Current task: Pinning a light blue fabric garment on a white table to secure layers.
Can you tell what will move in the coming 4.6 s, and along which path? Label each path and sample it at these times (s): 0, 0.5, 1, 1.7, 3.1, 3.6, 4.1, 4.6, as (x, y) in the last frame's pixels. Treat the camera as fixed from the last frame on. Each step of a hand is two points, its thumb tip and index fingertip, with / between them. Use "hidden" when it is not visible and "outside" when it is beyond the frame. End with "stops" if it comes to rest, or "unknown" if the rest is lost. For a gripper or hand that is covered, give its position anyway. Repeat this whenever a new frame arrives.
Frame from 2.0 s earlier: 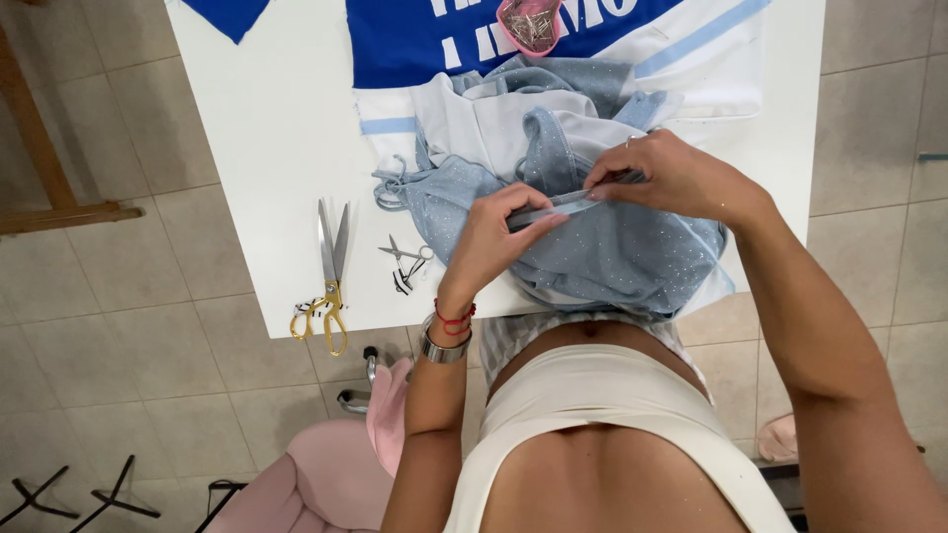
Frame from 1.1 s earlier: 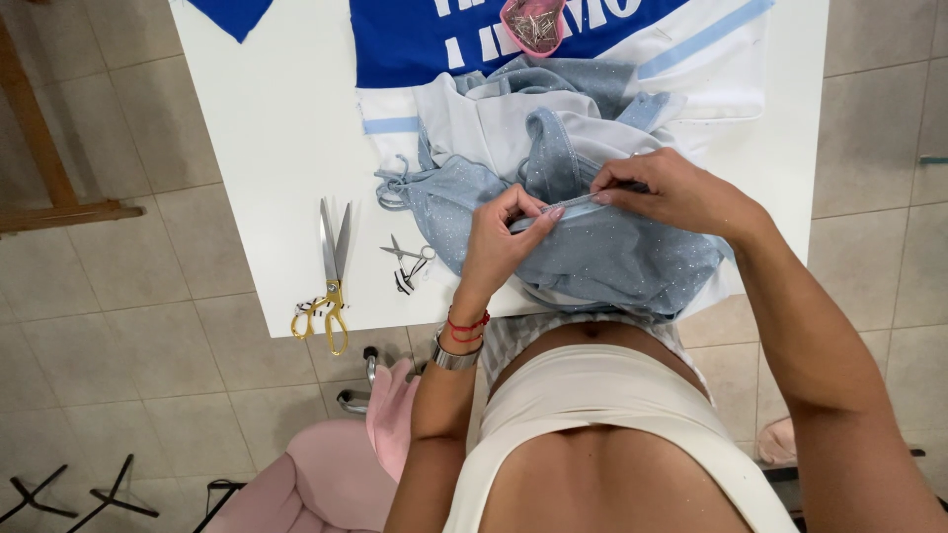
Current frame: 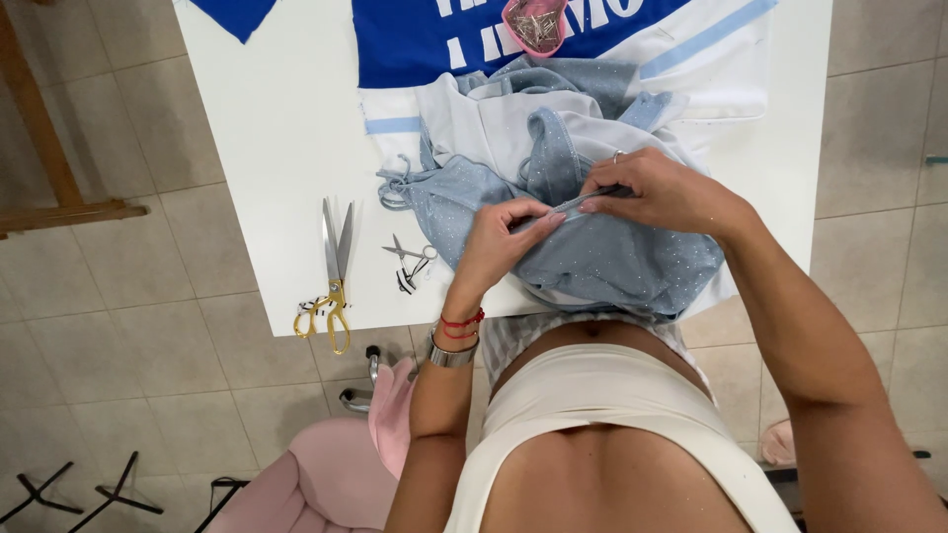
light blue sparkly garment: (573, 216) (573, 215) (572, 199) (564, 197) (562, 192) (564, 195) (571, 190) (571, 182)
sewing pin: hidden hidden hidden hidden hidden outside outside (566, 217)
right hand: (584, 208)/(589, 213) (582, 204)/(589, 211) (652, 95)/(655, 82) (631, 12)/(635, 8) (549, 4)/outside outside (700, 5)/outside (579, 215)/(581, 214)

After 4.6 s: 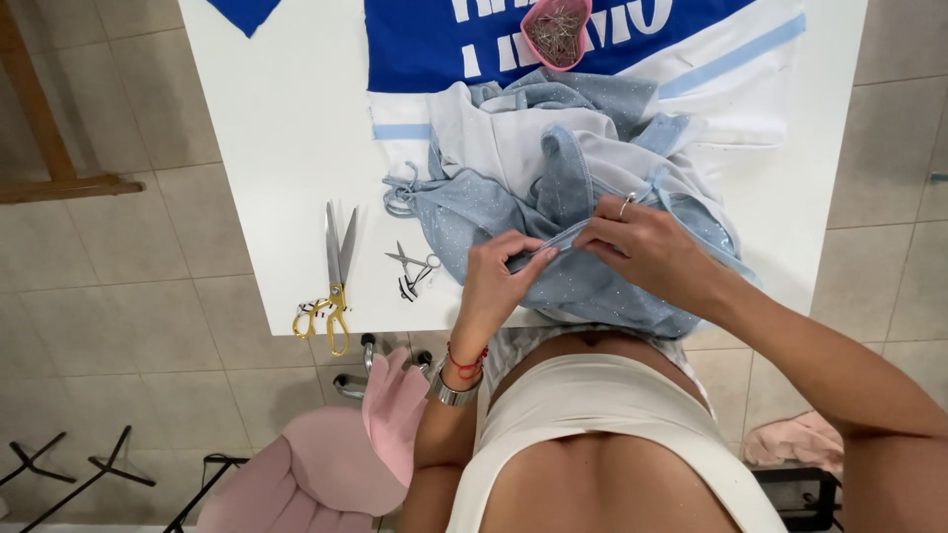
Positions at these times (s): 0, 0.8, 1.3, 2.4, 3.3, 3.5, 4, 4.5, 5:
light blue sparkly garment: (578, 210) (575, 214) (578, 216) (577, 217) (571, 219) (567, 221) stops
left hand: (555, 251)/(555, 251) (563, 253)/(558, 254) (555, 256)/(558, 254) (560, 259)/(565, 255) (530, 253)/(538, 248) (529, 256)/(538, 251) (520, 253)/(535, 272) (544, 274)/(541, 280) (533, 266)/(541, 273)
right hand: (584, 244)/(586, 244) (583, 247)/(590, 257) (578, 244)/(587, 248) (583, 252)/(579, 245) (583, 228)/(593, 234) (555, 248)/(563, 255) (557, 252)/(565, 260) (563, 258)/(568, 265) (565, 256)/(572, 261)

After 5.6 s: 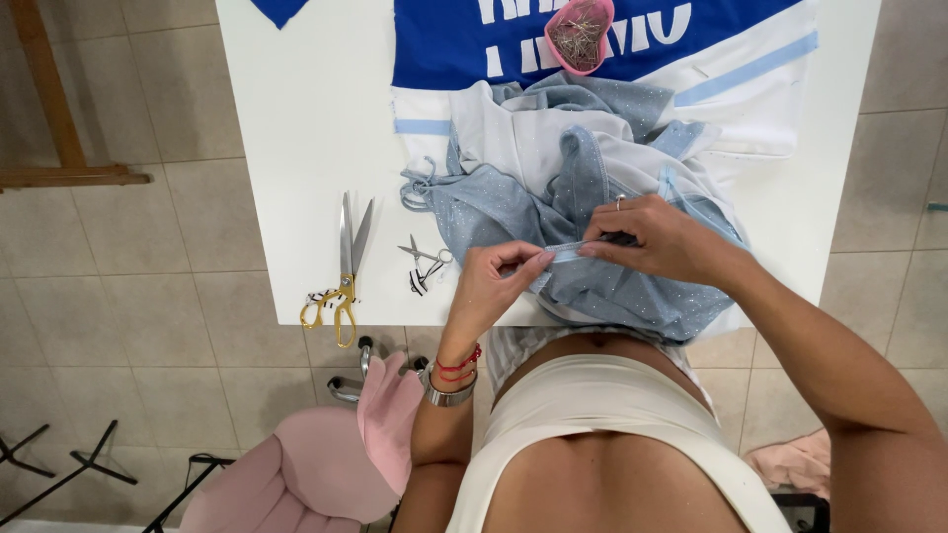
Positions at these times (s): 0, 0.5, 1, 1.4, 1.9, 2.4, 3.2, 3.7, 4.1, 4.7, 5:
sewing pin: hidden hidden hidden hidden hidden hidden hidden (599, 9) (705, 44) (567, 232) (567, 241)
left hand: (549, 255)/(554, 263) (538, 244)/(543, 248) (537, 224)/(539, 230) (539, 225)/(541, 231) (539, 222)/(541, 229) (540, 221)/(541, 228) (538, 214)/(542, 229) (539, 224)/(541, 233) (543, 227)/(544, 234) (528, 232)/(534, 237) (527, 243)/(534, 253)
right hand: (581, 248)/(587, 256) (605, 237)/(608, 235) (604, 200)/(606, 189) (591, 14)/outside (583, 20)/(591, 7) (585, 21)/(589, 4) (592, 27)/(585, 15) (597, 12)/(599, 3) (715, 38)/(714, 35) (578, 234)/(574, 229) (582, 239)/(579, 238)

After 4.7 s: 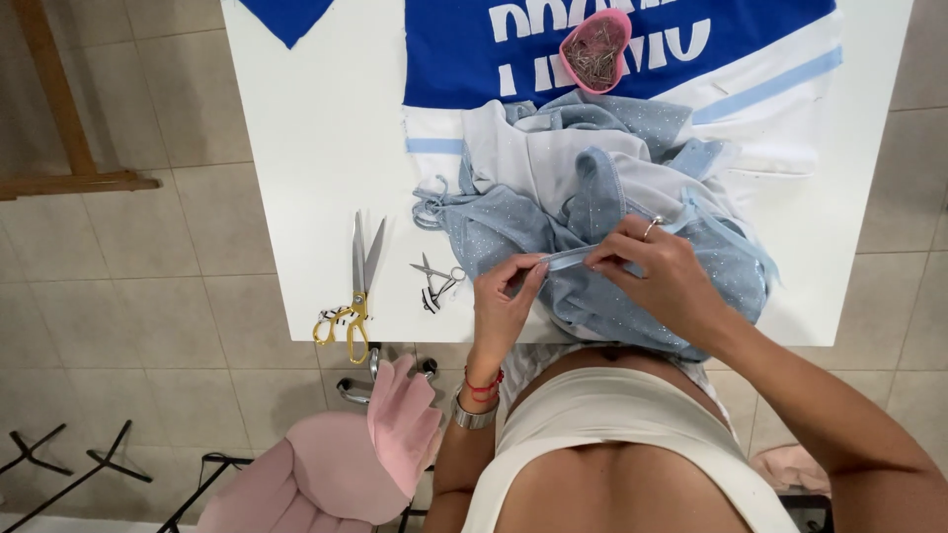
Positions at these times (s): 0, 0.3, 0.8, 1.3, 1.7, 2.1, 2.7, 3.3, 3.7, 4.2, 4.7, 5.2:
left hand: (543, 261)/(549, 265) (543, 273)/(550, 283) (550, 275)/(556, 284) (563, 285)/(567, 287) (547, 266)/(555, 267) (564, 264)/(570, 268) (563, 265)/(567, 267) (560, 268)/(564, 273) (568, 270)/(570, 274) (572, 273)/(577, 275) (569, 274)/(575, 279) (553, 264)/(557, 279)
right hand: (594, 265)/(591, 260) (598, 269)/(595, 269) (594, 270)/(598, 276) (579, 274)/(571, 250) (603, 276)/(593, 263) (604, 269)/(595, 267) (599, 263)/(586, 256) (597, 273)/(589, 274) (600, 275)/(597, 272) (601, 279)/(597, 274) (601, 270)/(588, 252) (599, 272)/(610, 273)

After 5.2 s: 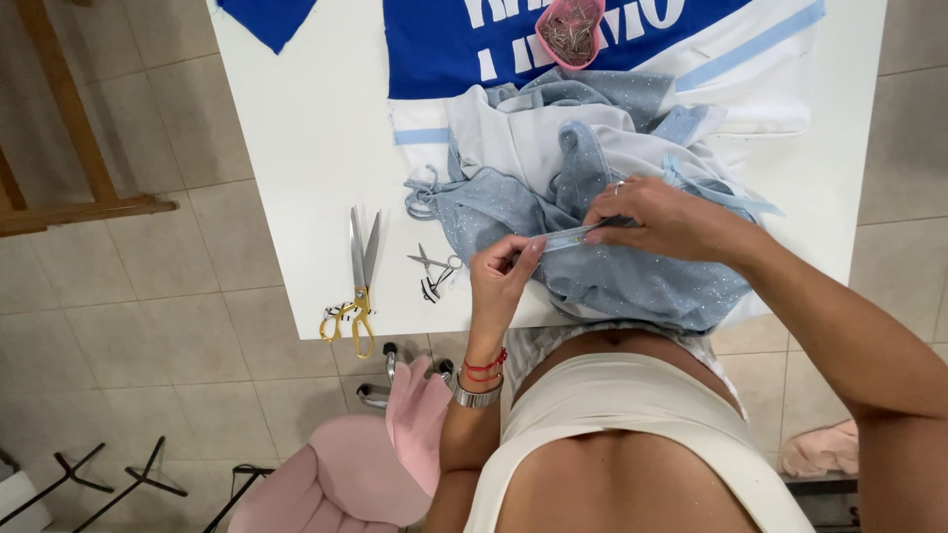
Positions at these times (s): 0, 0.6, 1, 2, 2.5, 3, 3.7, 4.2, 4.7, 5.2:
left hand: (541, 239)/(547, 253) (542, 242)/(539, 264) (541, 240)/(536, 264) (574, 233)/(581, 237) (572, 234)/(578, 237) (574, 240)/(578, 240) (572, 236)/(574, 237) (573, 236)/(577, 235) (576, 233)/(585, 232) (577, 242)/(579, 239)
right hand: (586, 241)/(597, 241) (638, 222)/(636, 225) (639, 217)/(632, 216) (602, 224)/(605, 209) (596, 218)/(609, 211) (573, 208)/(583, 201) (596, 217)/(599, 217) (606, 220)/(609, 226) (602, 225)/(602, 235) (601, 228)/(606, 228)

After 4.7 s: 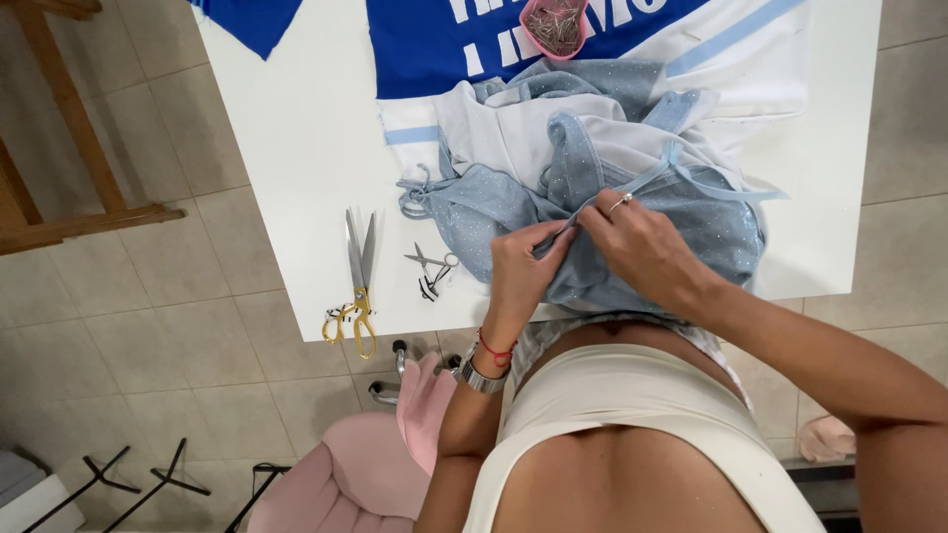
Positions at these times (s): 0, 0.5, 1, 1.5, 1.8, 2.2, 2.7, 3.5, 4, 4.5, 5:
light blue sparkly garment: (584, 197) (583, 197) (584, 196) (583, 199) (585, 199) (586, 204) (574, 211) (567, 215) (572, 213) (580, 204) (578, 205)
left hand: (570, 226)/(579, 224) (571, 235)/(574, 232) (574, 240)/(580, 232) (569, 245)/(579, 238) (551, 253)/(559, 251) (543, 258)/(545, 262) (519, 239)/(495, 270) (534, 256)/(542, 263) (511, 257)/(519, 264) (506, 233)/(510, 229) (609, 230)/(605, 241)
right hand: (597, 217)/(597, 227) (595, 220)/(600, 220) (598, 224)/(594, 228) (600, 214)/(609, 214) (618, 201)/(632, 196) (663, 207)/(661, 203) (655, 194)/(664, 197) (659, 193)/(660, 191) (679, 202)/(684, 203) (646, 198)/(653, 195) (639, 195)/(651, 193)

